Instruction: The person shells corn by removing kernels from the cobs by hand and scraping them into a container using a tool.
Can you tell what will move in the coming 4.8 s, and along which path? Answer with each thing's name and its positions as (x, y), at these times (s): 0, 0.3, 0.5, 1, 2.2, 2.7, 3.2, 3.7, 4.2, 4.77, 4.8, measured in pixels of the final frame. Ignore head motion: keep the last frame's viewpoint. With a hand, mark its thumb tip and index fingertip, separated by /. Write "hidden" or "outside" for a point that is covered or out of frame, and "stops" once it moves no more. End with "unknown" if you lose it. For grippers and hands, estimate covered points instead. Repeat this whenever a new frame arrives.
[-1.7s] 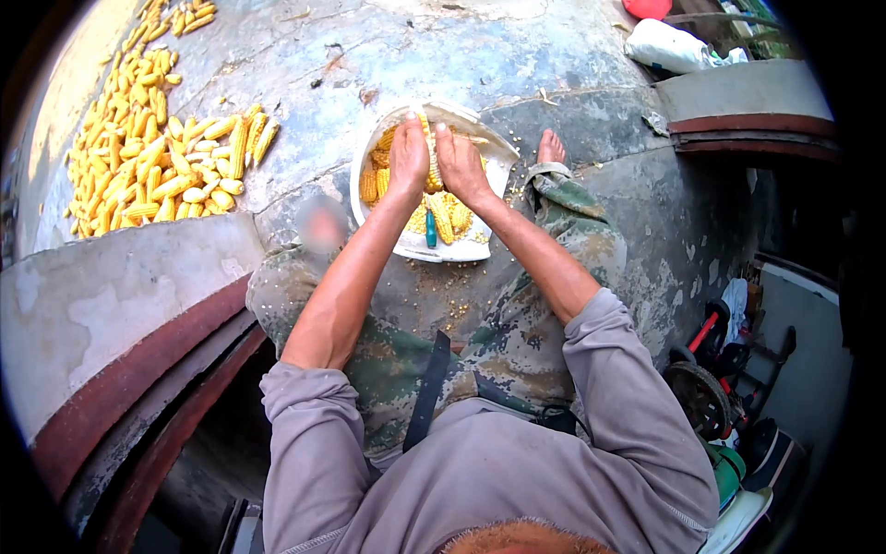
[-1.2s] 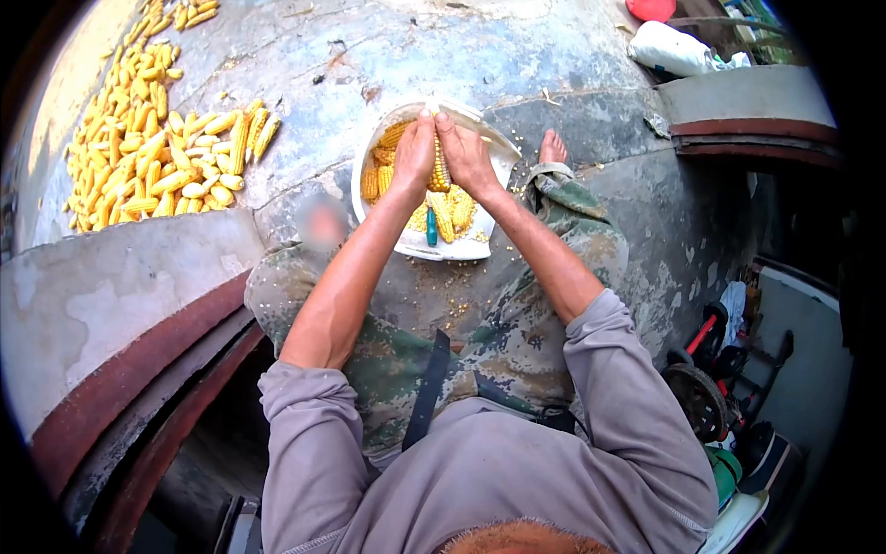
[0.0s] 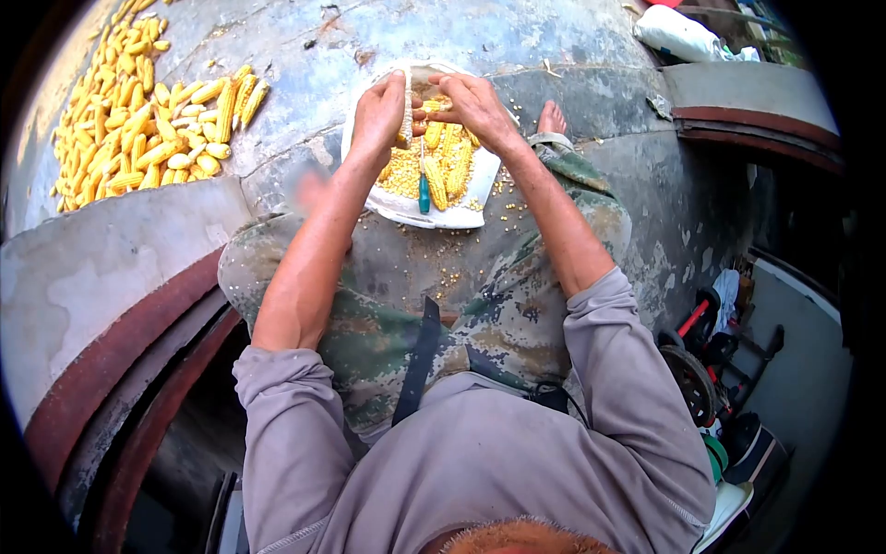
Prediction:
yellow corn cob with pale tip: (407, 111) (420, 115) (430, 114) (423, 113) (430, 122) (425, 113) (432, 113) (426, 109) (425, 114) (429, 118) (430, 119)
left hand: (402, 72)/(410, 88) (423, 76)/(436, 87) (446, 82)/(449, 88) (444, 95)/(437, 97) (440, 89)/(442, 89) (444, 93)/(432, 90) (434, 80)/(443, 83) (446, 91)/(436, 90) (450, 97)/(443, 96) stops

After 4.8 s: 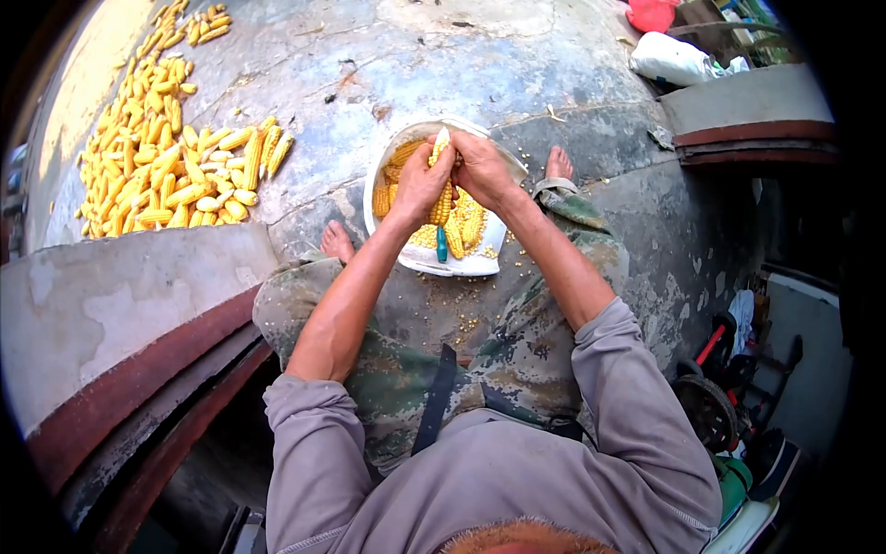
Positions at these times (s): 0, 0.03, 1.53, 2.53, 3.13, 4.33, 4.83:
yellow corn cob with pale tip: (442, 175) (442, 176) (422, 178) (418, 178) (413, 170) (425, 180) (413, 172)
left hand: (455, 146)/(457, 154) (456, 149)/(456, 155) (399, 116)/(421, 134) (394, 123)/(418, 142) (385, 121)/(412, 137) (410, 125)/(415, 135) (391, 120)/(409, 135)
right hand: (452, 134)/(435, 139) (452, 135)/(435, 136) (425, 147)/(424, 186) (429, 158)/(422, 195) (434, 149)/(421, 194) (433, 153)/(432, 183) (428, 148)/(426, 171)

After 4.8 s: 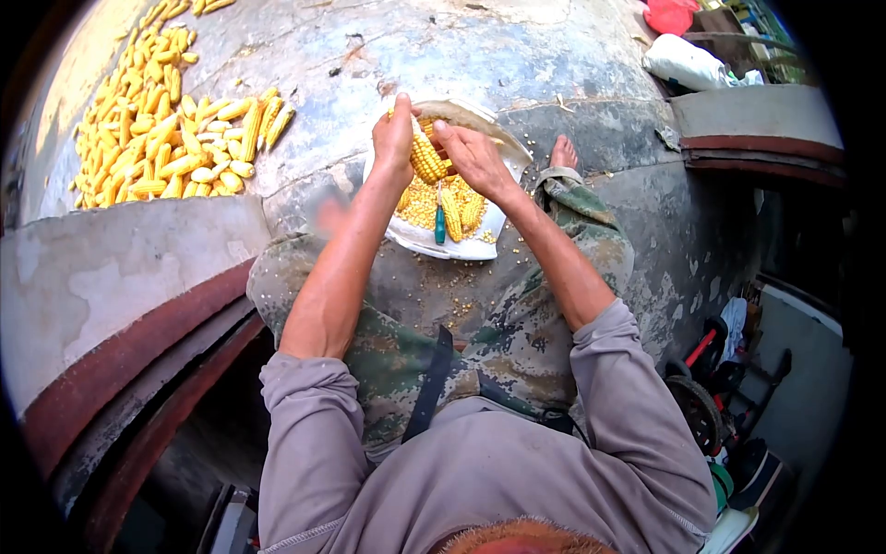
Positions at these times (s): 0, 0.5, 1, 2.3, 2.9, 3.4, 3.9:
right hand: (440, 124)/(434, 148) (443, 126)/(439, 168) (433, 131)/(433, 171) (427, 135)/(429, 170) (435, 126)/(435, 167) (436, 124)/(436, 156) (446, 120)/(438, 145)

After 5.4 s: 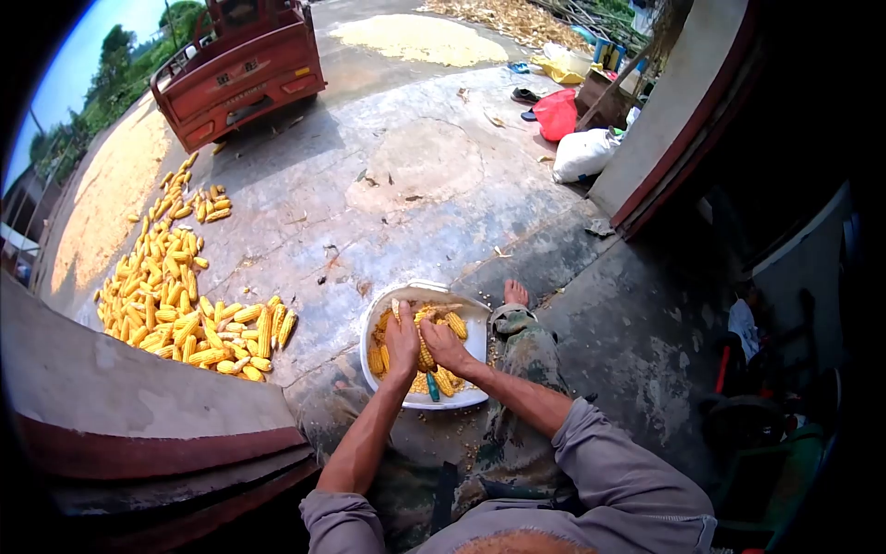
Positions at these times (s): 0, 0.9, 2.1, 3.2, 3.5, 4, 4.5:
yellow corn cob with pale tip: (417, 339) (405, 330) (410, 329) (399, 324) (404, 327) (402, 323) (401, 330)
left hand: (403, 304)/(408, 314) (381, 295)/(403, 307) (390, 287)/(399, 299) (371, 287)/(389, 297) (382, 291)/(392, 306) (380, 287)/(393, 302) (385, 287)/(403, 301)
right hand: (420, 326)/(418, 329) (412, 310)/(403, 330) (411, 303)/(405, 325) (403, 308)/(404, 336) (408, 309)/(403, 331) (414, 305)/(401, 314) (401, 312)/(399, 328)

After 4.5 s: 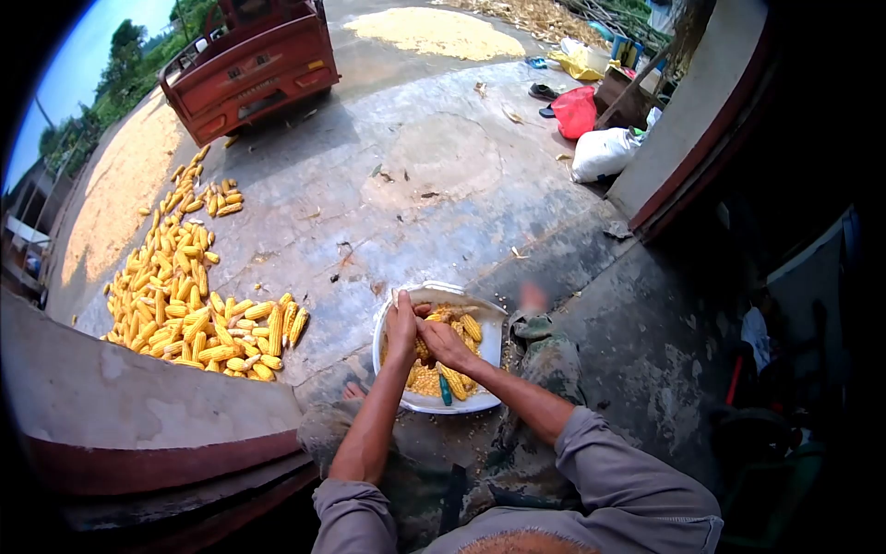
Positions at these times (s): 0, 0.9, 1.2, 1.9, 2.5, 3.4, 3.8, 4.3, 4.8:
yellow corn cob with pale tip: (417, 337) (429, 331) (429, 334) (433, 321) (428, 322) (422, 327) stops
left hand: (401, 291)/(420, 306) (409, 287)/(435, 302) (411, 293)/(430, 301) (432, 308)/(435, 301) (421, 315)/(428, 312) (435, 326)/(429, 323) (436, 325)/(426, 323) (437, 328)/(431, 328) (418, 317)/(429, 330)
right hand: (418, 319)/(415, 334) (429, 305)/(420, 322) (433, 306)/(427, 321) (441, 297)/(435, 311) (435, 304)/(432, 323) (435, 307)/(433, 330) (435, 307)/(434, 331) (428, 311)/(427, 331) (428, 315)/(428, 331)

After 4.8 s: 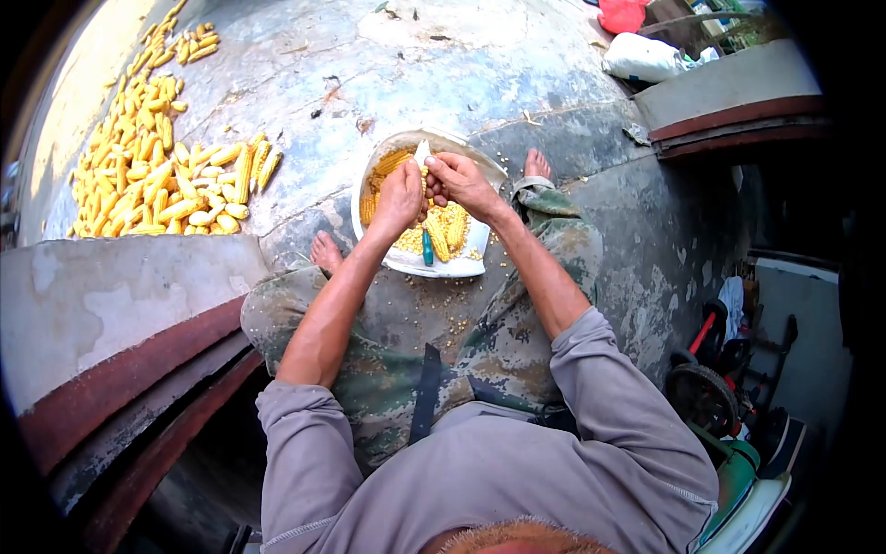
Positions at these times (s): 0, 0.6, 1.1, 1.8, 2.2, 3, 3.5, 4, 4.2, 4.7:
yellow corn cob with pale tip: (422, 175) (423, 180) (420, 181) (429, 188) (445, 185) (459, 181) (464, 158) (450, 163) stops
left hand: (417, 159)/(427, 177) (417, 159)/(427, 177) (415, 154)/(429, 170) (422, 164)/(443, 176) (442, 165)/(447, 186) (453, 173)/(454, 198) (440, 154)/(456, 174) (440, 147)/(449, 171) (437, 149)/(447, 177) (431, 155)/(439, 185)
right hand: (431, 157)/(427, 178) (436, 155)/(428, 175) (432, 165)/(422, 177) (450, 143)/(430, 161) (464, 139)/(441, 158) (474, 133)/(452, 153) (478, 111)/(459, 129) (447, 112)/(442, 140) (446, 119)/(442, 148) (449, 118)/(437, 142)

